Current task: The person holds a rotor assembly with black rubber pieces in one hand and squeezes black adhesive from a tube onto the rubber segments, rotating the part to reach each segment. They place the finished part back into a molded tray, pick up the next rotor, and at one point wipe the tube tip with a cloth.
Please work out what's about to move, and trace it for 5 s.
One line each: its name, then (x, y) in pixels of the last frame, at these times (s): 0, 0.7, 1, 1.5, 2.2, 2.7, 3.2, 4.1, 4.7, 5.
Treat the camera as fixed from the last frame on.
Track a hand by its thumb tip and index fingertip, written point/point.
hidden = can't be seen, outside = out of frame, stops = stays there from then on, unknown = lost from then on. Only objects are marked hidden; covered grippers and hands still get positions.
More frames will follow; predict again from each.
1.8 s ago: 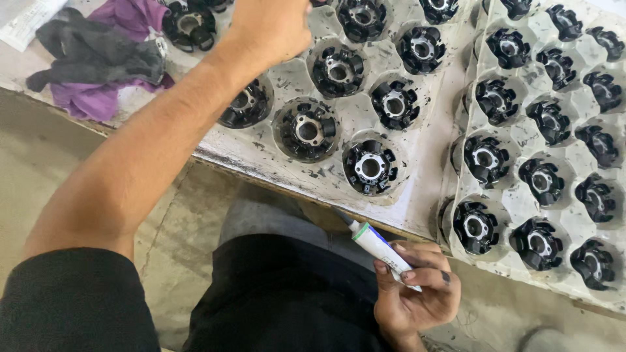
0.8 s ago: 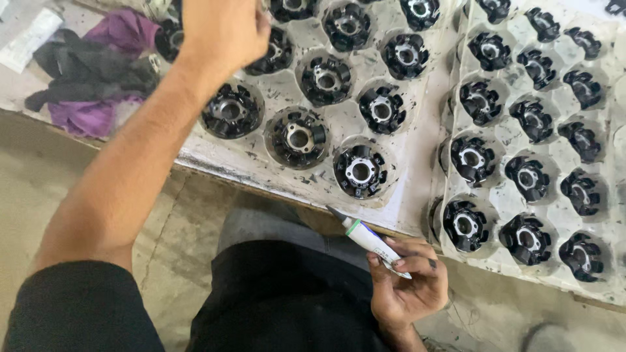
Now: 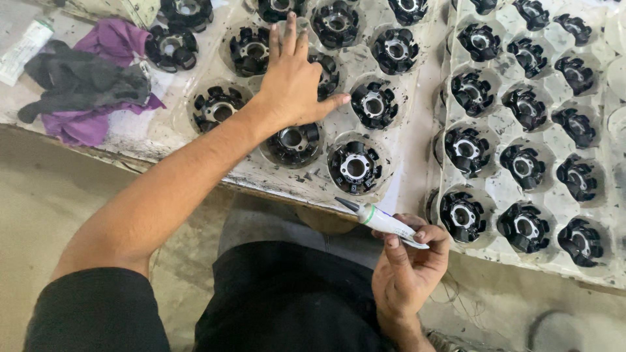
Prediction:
white and blue adhesive tube: (383, 223) (396, 171) (368, 197) (342, 189) (334, 184) (334, 174) (346, 161) (428, 209) (374, 150) (383, 150)
black rotor with metal hub: (324, 75) (318, 76) (310, 100) (276, 87) (260, 81) (259, 100) (277, 90) (327, 70) (307, 72) (307, 72)
black rotor with metal hub: (292, 140) (292, 140) (292, 140) (292, 140) (292, 140) (292, 140) (292, 140) (292, 140) (291, 92) (290, 99)
left hand: (346, 101)/(306, 74) (296, 93)/(319, 48) (299, 113)/(324, 100) (276, 105)/(304, 96) (255, 88)/(283, 84) (238, 96)/(268, 82) (254, 84)/(285, 75) (331, 40)/(338, 43) (303, 106)/(283, 87) (289, 103)/(283, 91)
right hand: (395, 238)/(421, 235) (398, 181)/(426, 191) (366, 204)/(396, 219) (351, 198)/(367, 208) (341, 191)/(356, 204) (337, 173)/(366, 192) (347, 162)/(380, 169) (431, 217)/(471, 235) (376, 158)/(405, 167) (383, 156)/(407, 161)

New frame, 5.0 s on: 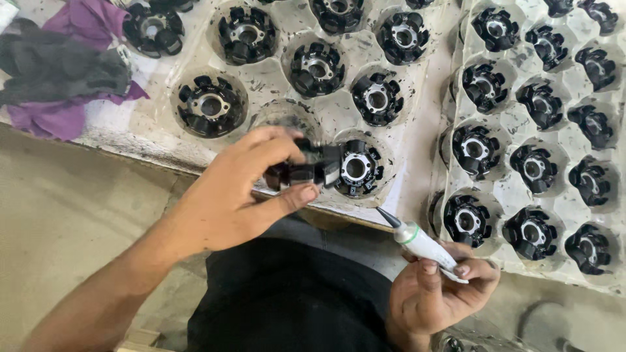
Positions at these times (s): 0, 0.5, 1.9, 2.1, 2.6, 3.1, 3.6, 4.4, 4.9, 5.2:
white and blue adhesive tube: (424, 246) (359, 267) (304, 251) (313, 248) (318, 237) (341, 234) (388, 277) (458, 241) (415, 278) (377, 304)
black rotor with metal hub: (304, 165) (297, 173) (288, 182) (278, 178) (282, 178) (267, 161) (285, 155) (224, 170) stops
black rotor with metal hub: (356, 168) (356, 168) (356, 168) (356, 168) (356, 168) (356, 168) (356, 168) (388, 194) (296, 142) (315, 185)
left hand: (307, 198)/(297, 169) (205, 180)/(258, 153) (180, 168)/(228, 148) (173, 166)/(218, 138) (206, 152)/(243, 137) (192, 133)/(237, 121) (281, 132)/(296, 125) (386, 251)/(376, 209) (236, 209)/(269, 137) (204, 254)/(267, 197)
right hand: (427, 260)/(456, 268) (364, 277)/(403, 296) (309, 259)/(332, 283) (311, 249)/(346, 282) (318, 238)/(350, 267) (343, 239)/(383, 264) (392, 290)/(438, 313) (466, 257)/(484, 239) (422, 298)/(452, 301) (379, 316)/(433, 348)

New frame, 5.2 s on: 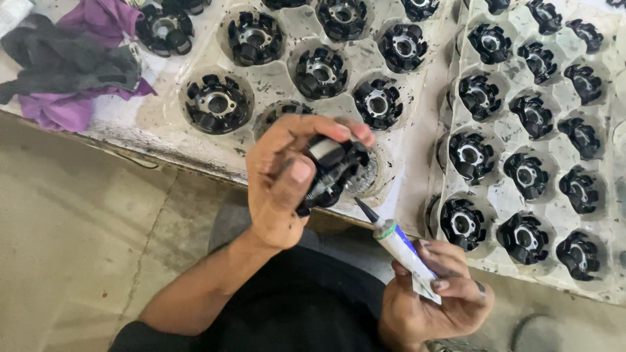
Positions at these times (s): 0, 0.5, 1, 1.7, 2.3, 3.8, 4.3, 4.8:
white and blue adhesive tube: (401, 249) (385, 241) (392, 235) (418, 227) (400, 223) (555, 220) (567, 234) (479, 181)
black rotor with metal hub: (331, 172) (349, 174) (354, 173) (341, 167) (345, 170) (420, 123) stops
black rotor with metal hub: (378, 104) (378, 104) (378, 104) (378, 104) (378, 104) (461, 92) (496, 116) (455, 116)
left hand: (302, 166)/(336, 138) (348, 173)/(365, 151) (360, 165)/(377, 147) (316, 142)/(345, 126) (320, 143)/(348, 138) (460, 112)/(449, 99) (498, 139)/(478, 119) (458, 143)/(433, 72)
right hand: (403, 257)/(447, 282) (388, 254)/(423, 274) (392, 253)/(423, 264) (416, 226)/(448, 258) (402, 225)/(429, 252) (567, 233)/(590, 256) (580, 249)/(595, 266) (489, 196)/(505, 191)

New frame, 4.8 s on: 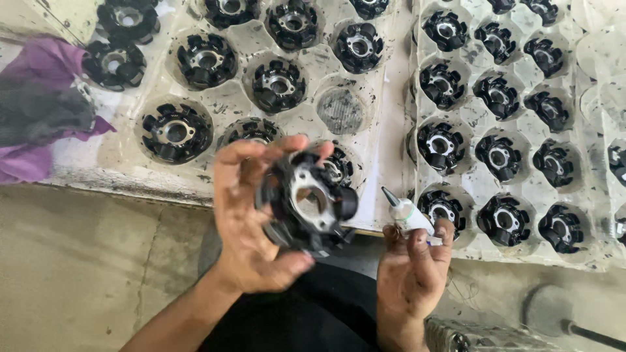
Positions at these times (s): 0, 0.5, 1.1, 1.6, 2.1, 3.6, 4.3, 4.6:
white and blue adhesive tube: (412, 218) (369, 259) (340, 285) (323, 273) (323, 278) (400, 298) (419, 292) (408, 281)
black rotor with metal hub: (308, 203) (290, 197) (303, 201) (309, 199) (304, 199) (316, 140) (339, 100) (339, 100)
black rotor with metal hub: (231, 8) (231, 8) (231, 8) (231, 8) (231, 8) (231, 8) (231, 8) outside
left hand: (309, 242)/(281, 149) (217, 211)/(257, 172) (228, 243)/(271, 204) (229, 221)/(266, 190) (194, 209)/(236, 178) (266, 144)/(300, 142) (340, 67)/(342, 61) (248, 9)/(224, 4)
right hand: (422, 236)/(440, 227) (379, 271)/(414, 280) (336, 286)/(377, 317) (325, 282)/(345, 306) (325, 279)/(352, 309) (392, 302)/(431, 330) (414, 300)/(457, 324) (406, 292)/(448, 313)

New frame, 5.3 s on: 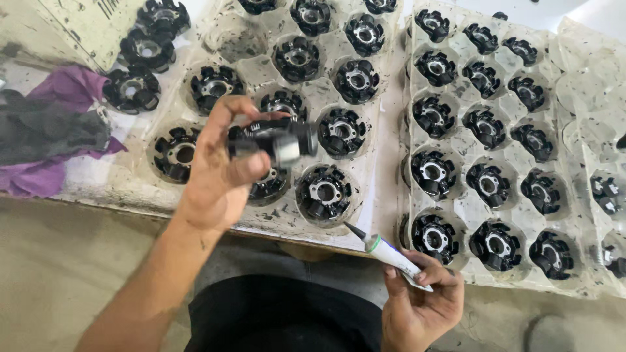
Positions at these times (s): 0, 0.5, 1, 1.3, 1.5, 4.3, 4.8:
white and blue adhesive tube: (389, 255) (342, 280) (327, 271) (322, 267) (319, 265) (411, 257) (392, 206)
black rotor with metal hub: (273, 141) (275, 213) (287, 216) (286, 212) (284, 209) (231, 50) (231, 50)
black rotor with metal hub: (257, 3) hidden hidden hidden hidden hidden (272, 42)
left hand: (257, 148)/(268, 114) (224, 210)/(265, 188) (249, 210)/(278, 196) (242, 197)/(276, 191) (239, 190)/(273, 188) unknown
right hand: (389, 269)/(422, 280) (339, 282)/(373, 303) (328, 278)/(351, 295) (325, 280)/(339, 294) (322, 275)/(335, 290) (408, 265)/(443, 282) (391, 214)/(416, 221)

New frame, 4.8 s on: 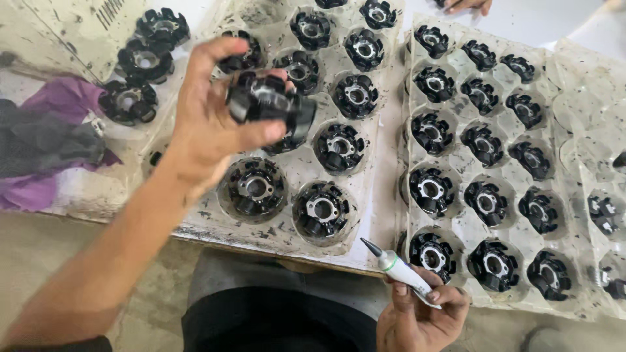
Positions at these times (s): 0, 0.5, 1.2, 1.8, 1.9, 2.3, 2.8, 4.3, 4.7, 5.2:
white and blue adhesive tube: (403, 274) (328, 308) (315, 342) (317, 336) (316, 335) (319, 329) (313, 332) (354, 201) (355, 228) (343, 252)
black rotor with metal hub: (270, 106) (211, 275) (225, 318) (230, 305) (229, 297) (247, 286) (245, 289) hidden (263, 21) (263, 21)
left hand: (267, 134)/(251, 63) (214, 263)/(251, 231) (242, 304)/(263, 276) (226, 281)/(254, 257) (216, 273)/(247, 249) (230, 256)/(260, 244) (227, 257)/(258, 250) (304, 35)/(292, 36) (317, 91)/(302, 69) (318, 80)/(288, 63)
right hand: (403, 285)/(431, 295) (324, 309)/(362, 337) outside (321, 344)/outside (320, 340)/outside (318, 329)/outside (314, 331)/outside (350, 203)/(369, 216) (352, 233)/(370, 247) (341, 260)/(362, 275)

